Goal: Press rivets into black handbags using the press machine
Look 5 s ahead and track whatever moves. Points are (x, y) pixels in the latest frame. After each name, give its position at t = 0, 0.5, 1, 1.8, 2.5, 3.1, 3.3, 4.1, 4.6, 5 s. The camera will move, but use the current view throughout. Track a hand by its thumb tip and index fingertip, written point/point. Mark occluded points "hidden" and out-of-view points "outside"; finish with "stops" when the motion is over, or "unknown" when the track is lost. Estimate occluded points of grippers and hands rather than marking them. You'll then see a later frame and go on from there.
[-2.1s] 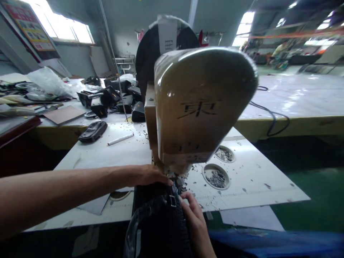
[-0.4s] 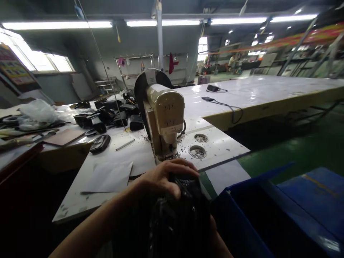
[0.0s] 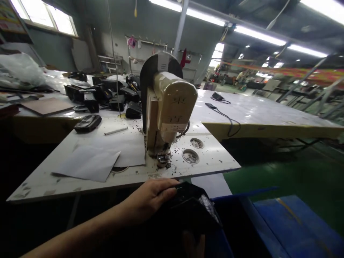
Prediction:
black crocodile-pattern handbag: (175, 222) (158, 230) (148, 232) (146, 208) (153, 183) (156, 172) (157, 170) (156, 172) (152, 174) (152, 171)
left hand: (177, 193)/(185, 189) (176, 195)/(180, 199) (168, 189)/(166, 205) (161, 178)/(167, 178) (163, 167)/(164, 166) (166, 166)/(163, 155) (161, 183)/(167, 151) (163, 160)/(163, 151) (151, 177)/(166, 154) (151, 176)/(166, 156)

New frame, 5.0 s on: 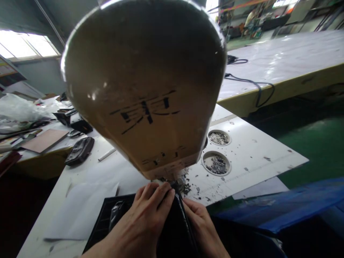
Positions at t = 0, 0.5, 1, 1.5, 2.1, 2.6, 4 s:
black crocodile-pattern handbag: (159, 231) (156, 233) outside outside (163, 239) (157, 243) (159, 250)
left hand: (161, 237)/(177, 191) (156, 227)/(176, 198) (167, 234)/(159, 244) (173, 208)/(170, 221) (171, 192)/(162, 210) (168, 192)/(159, 206) (169, 191)/(164, 208)
right hand: (179, 199)/(177, 216) (179, 202)/(171, 212) (181, 217)/(182, 237) (183, 209)/(184, 225) (188, 193)/(185, 206) (179, 240)/(185, 198) (186, 201)/(178, 208)

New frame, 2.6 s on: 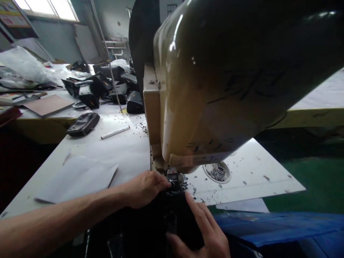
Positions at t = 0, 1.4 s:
black crocodile-pattern handbag: (153, 228) (157, 235)
left hand: (171, 184)/(159, 195) (175, 184)/(167, 198)
right hand: (173, 230)/(187, 194) (192, 196)/(179, 202)

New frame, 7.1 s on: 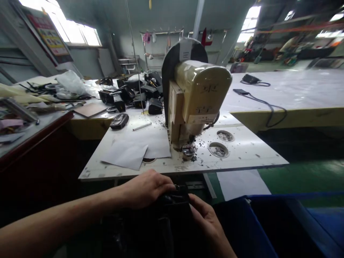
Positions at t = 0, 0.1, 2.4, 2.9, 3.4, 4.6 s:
black crocodile-pattern handbag: (156, 228) (157, 241) (216, 220) (203, 219) (209, 221) (185, 188)
left hand: (174, 186)/(171, 197) (171, 196)/(174, 202) (198, 198)/(203, 184) (192, 189)/(196, 179) (196, 202)/(202, 184) (192, 184)/(191, 157)
right hand: (189, 203)/(179, 198) (187, 216)/(177, 210) unknown

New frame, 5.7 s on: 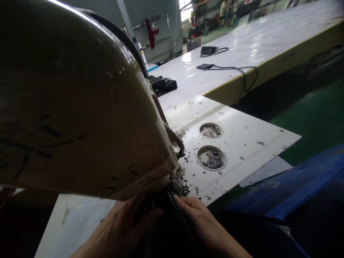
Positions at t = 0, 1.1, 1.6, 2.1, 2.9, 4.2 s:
black crocodile-pattern handbag: (164, 231) (162, 235) (158, 227) (151, 240) (153, 231) (159, 233)
left hand: (154, 215)/(154, 184) (166, 254)/(163, 198) (167, 223)/(156, 189) (159, 187)/(160, 194) (153, 187)/(155, 185) outside/(162, 188)

